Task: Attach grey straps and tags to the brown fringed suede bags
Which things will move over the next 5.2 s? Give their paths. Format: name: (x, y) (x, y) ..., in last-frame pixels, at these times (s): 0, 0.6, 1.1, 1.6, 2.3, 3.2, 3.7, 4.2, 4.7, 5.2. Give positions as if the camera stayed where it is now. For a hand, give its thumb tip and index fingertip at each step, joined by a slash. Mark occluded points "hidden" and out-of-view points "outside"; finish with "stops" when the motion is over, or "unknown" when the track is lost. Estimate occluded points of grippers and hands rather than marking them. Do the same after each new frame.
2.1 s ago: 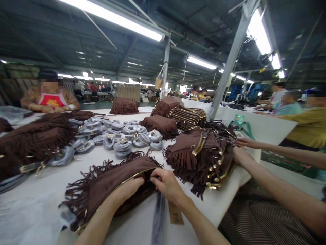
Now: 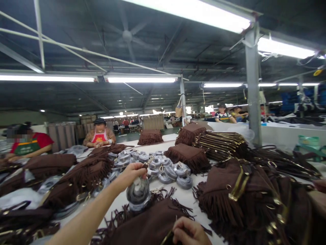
brown fringed suede bag: (148, 226) (133, 242) (132, 238) (131, 240) outside outside outside outside outside outside
coiled grey strap with gold clasp: (138, 189) hidden hidden outside (137, 240) (141, 242) (141, 243) (141, 243) (143, 243) (147, 244)
left hand: (145, 172)/(146, 176) (155, 217)/(158, 223) (158, 221)/(162, 222) (168, 221)/(172, 233) (168, 213)/(169, 223) (177, 231)/(182, 244) (178, 237)/outside (175, 235)/outside (176, 237)/outside (136, 234)/(149, 220)
right hand: (174, 232)/(174, 237) (168, 235)/outside (169, 237)/outside (168, 233)/outside (185, 226)/(183, 228) (183, 232)/(184, 233) (180, 237)/(182, 242) (182, 236)/(184, 243) (185, 238)/outside outside

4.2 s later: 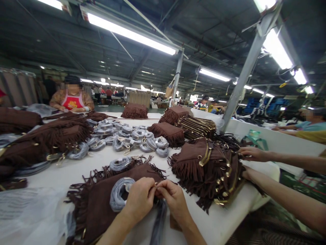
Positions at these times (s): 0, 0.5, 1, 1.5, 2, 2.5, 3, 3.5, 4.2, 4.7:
brown fringed suede bag: (108, 201) (111, 200) (121, 196) (115, 197) (127, 194) (131, 192) (124, 198) (116, 194) (113, 196) (120, 194)
coiled grey strap with gold clasp: (121, 193) (123, 193) (127, 194) (127, 191) (140, 219) (123, 223) hidden hidden hidden hidden
left hand: (151, 187)/(154, 194) (151, 188)/(155, 196) (117, 187)/(130, 178) (114, 223)/(115, 203) (116, 181)/(116, 186) (115, 178)/(116, 185) (117, 181)/(115, 194) (104, 182)/(103, 195) (116, 208)/(126, 207) (109, 224)/(132, 204)
right hand: (158, 187)/(158, 192) (159, 189)/(156, 194) (135, 210)/(134, 209) (137, 197)/(135, 198) (160, 227)/(153, 229) (142, 226)/(136, 226) (134, 208)/(131, 210) (156, 194)/(151, 196) (155, 196)/(153, 192) (149, 204)/(156, 205)

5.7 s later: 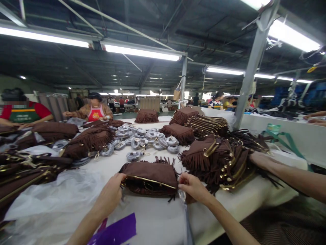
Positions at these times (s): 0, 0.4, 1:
left hand: (117, 188)/(128, 181) (109, 192)/(115, 192) (108, 204)/(118, 196)
right hand: (181, 188)/(181, 186) (148, 192)/(146, 196) (118, 209)/(116, 209)

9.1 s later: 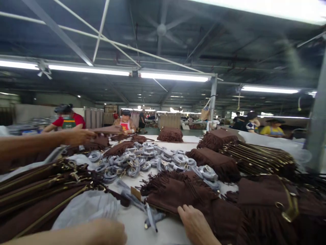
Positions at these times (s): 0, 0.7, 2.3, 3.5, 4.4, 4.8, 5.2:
brown fringed suede bag: (176, 196) (177, 194) (179, 206) hidden (142, 201) stops
translucent plastic bag: (89, 211) (106, 211) stops
left hand: outside (144, 199)/(151, 196) (160, 235)/(164, 230) unknown
right hand: (192, 219)/(181, 217) (200, 209)/(200, 216) (210, 217)/(206, 216) unknown

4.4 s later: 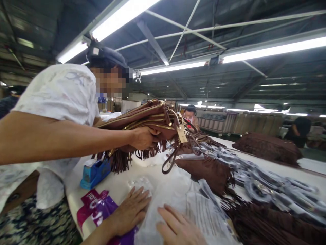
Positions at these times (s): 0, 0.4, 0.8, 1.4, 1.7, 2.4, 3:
translucent plastic bag: (183, 204) (183, 204) (183, 204) (200, 214) (205, 213) (215, 224) (210, 222)
left hand: (145, 214)/(153, 200) (137, 201)/(142, 191) (141, 195)/(146, 185) (150, 205)/(154, 194) (149, 206)/(156, 198) (149, 202)/(155, 198) (148, 200)/(153, 198)
right hand: (159, 235)/(149, 229) outside/(171, 215) (169, 204)/(164, 208) (159, 203)/(156, 204) (167, 204)/(163, 207) (189, 210)/(189, 211) (222, 201)/(224, 207)

